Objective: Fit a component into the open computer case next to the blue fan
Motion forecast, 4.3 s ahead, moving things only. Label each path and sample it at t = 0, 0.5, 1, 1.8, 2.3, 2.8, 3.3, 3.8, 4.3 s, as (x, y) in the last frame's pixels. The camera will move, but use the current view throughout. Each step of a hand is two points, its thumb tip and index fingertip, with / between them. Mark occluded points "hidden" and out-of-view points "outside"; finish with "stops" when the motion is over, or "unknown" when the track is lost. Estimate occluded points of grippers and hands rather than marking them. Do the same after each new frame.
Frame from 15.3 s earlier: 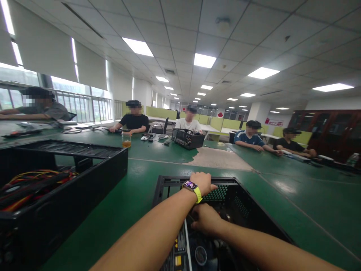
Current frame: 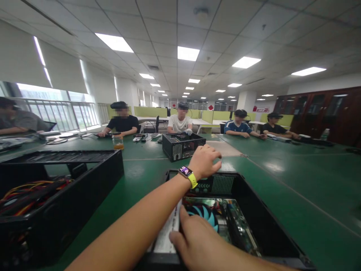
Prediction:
open black computer case with blue fan: (217, 222) (200, 222) (196, 224) stops
multicolored power cable bundle with black connector: hidden hidden hidden (181, 195) (165, 187) (147, 188) (157, 178) (167, 183) (161, 176)
left hand: (221, 163)/(220, 161) (202, 179)/(197, 181) (198, 217)/(197, 212) (201, 187)/(197, 188) (178, 169)/(165, 171) (138, 182)/(134, 182) (152, 170)/(153, 177) (169, 163)/(163, 168) (171, 156)/(162, 157)
right hand: (175, 231)/(177, 212) (198, 203)/(196, 199) (205, 209)/(201, 202) (206, 199)/(202, 199) (204, 200)/(200, 199) (204, 202)/(199, 200) stops

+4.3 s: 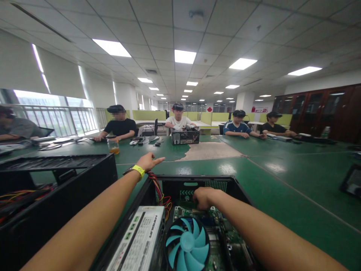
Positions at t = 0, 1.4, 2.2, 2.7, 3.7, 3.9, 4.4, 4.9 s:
blue CPU cooling fan: (187, 243) (187, 243) (195, 251) (188, 249) stops
left hand: (166, 159)/(156, 161) (191, 216)/(193, 212) (188, 234)/(189, 235) (189, 215)/(191, 210) (190, 218)/(192, 211) stops
right hand: (200, 211)/(195, 207) (207, 227)/(204, 214) (208, 224)/(203, 213) (206, 229)/(203, 216) stops

